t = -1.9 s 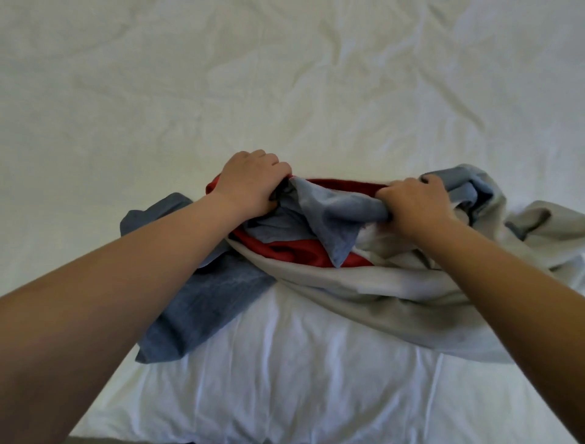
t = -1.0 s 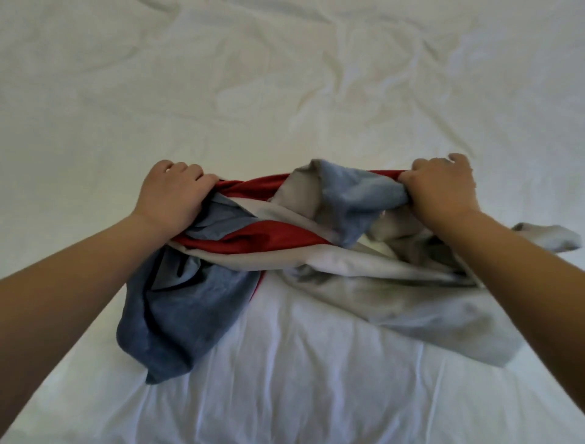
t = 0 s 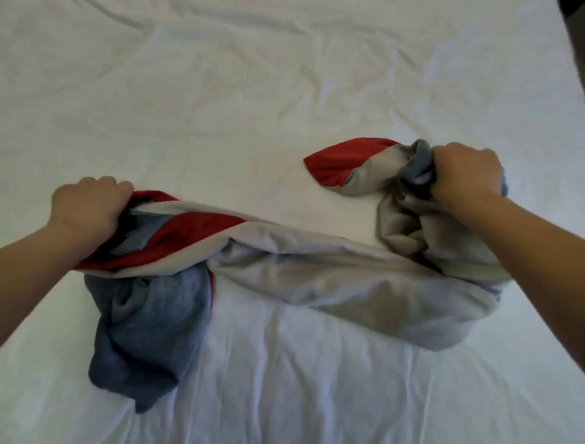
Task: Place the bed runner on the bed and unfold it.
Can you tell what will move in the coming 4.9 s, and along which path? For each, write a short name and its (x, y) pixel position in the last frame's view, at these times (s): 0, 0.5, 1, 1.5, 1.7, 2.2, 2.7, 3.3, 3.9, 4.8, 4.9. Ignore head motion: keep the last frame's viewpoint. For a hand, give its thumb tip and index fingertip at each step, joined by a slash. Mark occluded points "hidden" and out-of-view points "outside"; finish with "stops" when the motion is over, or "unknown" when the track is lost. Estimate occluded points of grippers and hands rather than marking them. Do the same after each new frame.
blue, red and gray bed runner: (292, 265) (294, 268) (234, 257) (162, 247) (169, 257) (164, 268) (136, 261) (143, 272) (152, 268) (261, 295) (276, 301)
left hand: (114, 209)/(117, 198) (269, 280)/(281, 243) (185, 247)/(196, 244) (7, 228)/(25, 209) (13, 233)/(29, 204) (124, 250)/(139, 253) (115, 268)/(150, 229) (220, 290)/(226, 283) (132, 281)/(154, 254) (395, 330)/(374, 324) (411, 325)/(394, 323)
right hand: (440, 176)/(442, 171) (309, 291)/(309, 239) (255, 259)/(245, 248) (82, 235)/(75, 221) (73, 251)/(79, 212) (204, 279)/(202, 267) (176, 298)/(173, 232) (285, 272)/(273, 259) (202, 290)/(211, 269) (471, 290)/(463, 288) (494, 287)/(487, 284)

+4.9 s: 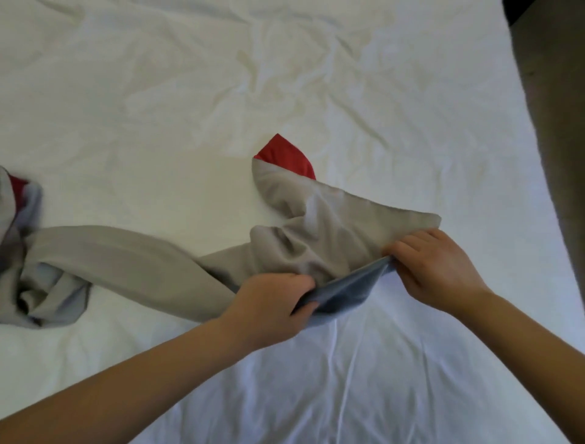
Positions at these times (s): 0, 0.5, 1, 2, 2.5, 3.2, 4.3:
blue, red and gray bed runner: (183, 279) (175, 261) (125, 221) (93, 233) (139, 244) (280, 242) (342, 235)
left hand: (316, 299)/(302, 298) (189, 177)/(181, 183) (130, 113)/(120, 121) (216, 202)/(217, 197) (273, 275)/(280, 265) (403, 252)/(417, 239) (454, 267)/(452, 267)
right hand: (403, 262)/(396, 259) (336, 154)/(333, 153) (257, 41)/(253, 39) (280, 192)/(263, 171) (373, 231)/(355, 211) (441, 278)/(424, 256) (460, 298)/(457, 290)

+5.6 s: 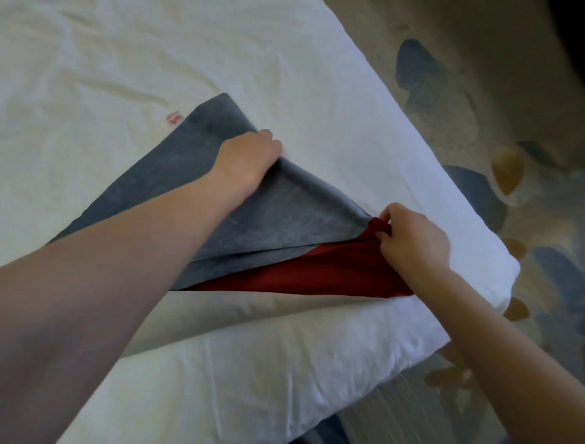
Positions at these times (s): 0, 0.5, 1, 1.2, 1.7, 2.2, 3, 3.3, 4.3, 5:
blue, red and gray bed runner: (229, 243) (197, 218) (105, 292) (64, 324) outside outside (10, 308) (72, 236) (14, 241) outside
left hand: (263, 148)/(267, 147) (323, 182)/(333, 165) (193, 297)/(188, 296) (169, 320)/(173, 311) outside/(166, 442) (139, 428)/(148, 415) (69, 240)/(74, 238) (126, 175)/(132, 174) outside outside
right hand: (380, 226)/(383, 222) (420, 226)/(413, 202) (241, 305)/(233, 286) (258, 304)/(245, 294) (274, 430)/(260, 430) (231, 410)/(236, 408) (206, 172)/(195, 170) (260, 124)/(253, 124) (1, 206)/(26, 188) outside

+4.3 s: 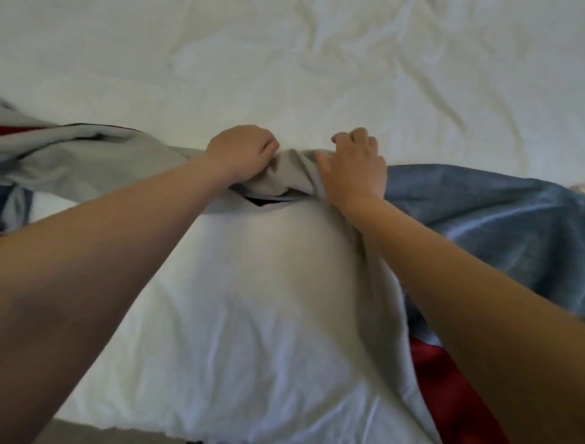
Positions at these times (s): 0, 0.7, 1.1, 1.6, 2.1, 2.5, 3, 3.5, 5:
blue, red and gray bed runner: (292, 174) (249, 169) (242, 226) (233, 247) (243, 255) (250, 284) (235, 291) (205, 300) (246, 230)
left hand: (273, 145)/(269, 147) (212, 154)/(222, 147) (208, 234)/(202, 234) (214, 274)/(218, 271) (248, 300)/(249, 294) (210, 336)/(210, 317) (241, 370)/(236, 359) (214, 407)/(203, 397) (238, 156)/(227, 168)
right hand: (321, 150)/(334, 141) (303, 175)/(301, 167) (275, 257)/(272, 254) (264, 291)/(260, 285) (356, 329)/(346, 317) (328, 386)/(323, 357) (296, 384)/(295, 373) (274, 414)/(280, 403) (324, 191)/(322, 189)

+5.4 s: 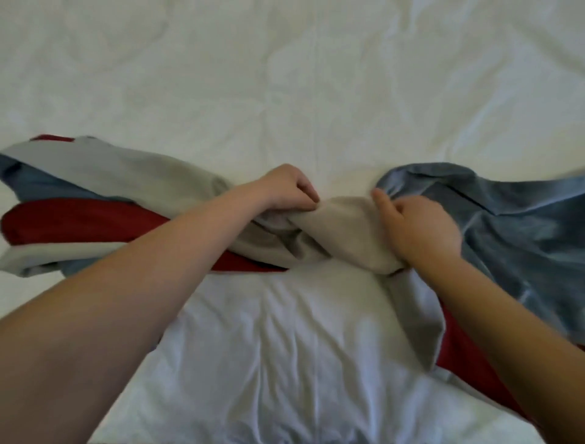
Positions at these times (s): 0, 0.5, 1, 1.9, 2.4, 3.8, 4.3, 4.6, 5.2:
blue, red and gray bed runner: (338, 229) (308, 258) (313, 260) (326, 259) (339, 254) (302, 232) (292, 219) (303, 218) (301, 211)
left hand: (312, 207)/(318, 200) (301, 225)/(307, 227) (283, 235)/(282, 235) (301, 314)/(307, 315) (291, 247)/(289, 246) (246, 202)/(245, 204) (227, 274)/(224, 271) (238, 180)/(253, 172) (256, 254)/(245, 256)
right hand: (377, 193)/(392, 230) (318, 234)/(300, 232) (338, 228)/(333, 214) (341, 202)/(312, 181) (326, 223)/(320, 222) (289, 180)/(291, 180) (332, 115)/(333, 113) (283, 172)/(276, 166) (302, 109)/(295, 106)

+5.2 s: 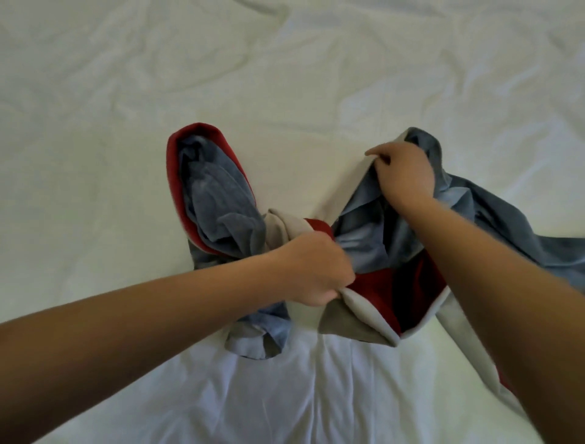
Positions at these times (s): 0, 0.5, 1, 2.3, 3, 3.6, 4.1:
blue, red and gray bed runner: (379, 247) (395, 246) (383, 298) (194, 211) (202, 247) (250, 246) (225, 244)
left hand: (338, 286)/(324, 286) (301, 255)/(321, 246) (302, 361)/(305, 351) (51, 154)/(39, 115) (47, 191)/(31, 155) (128, 275)/(121, 259) (97, 313)/(109, 310)
right hand: (383, 154)/(371, 149) (332, 273)/(330, 255) (349, 388)/(334, 376) (176, 150)/(186, 154) (113, 247)/(117, 241) (171, 245)/(159, 228) (229, 154)/(234, 157)

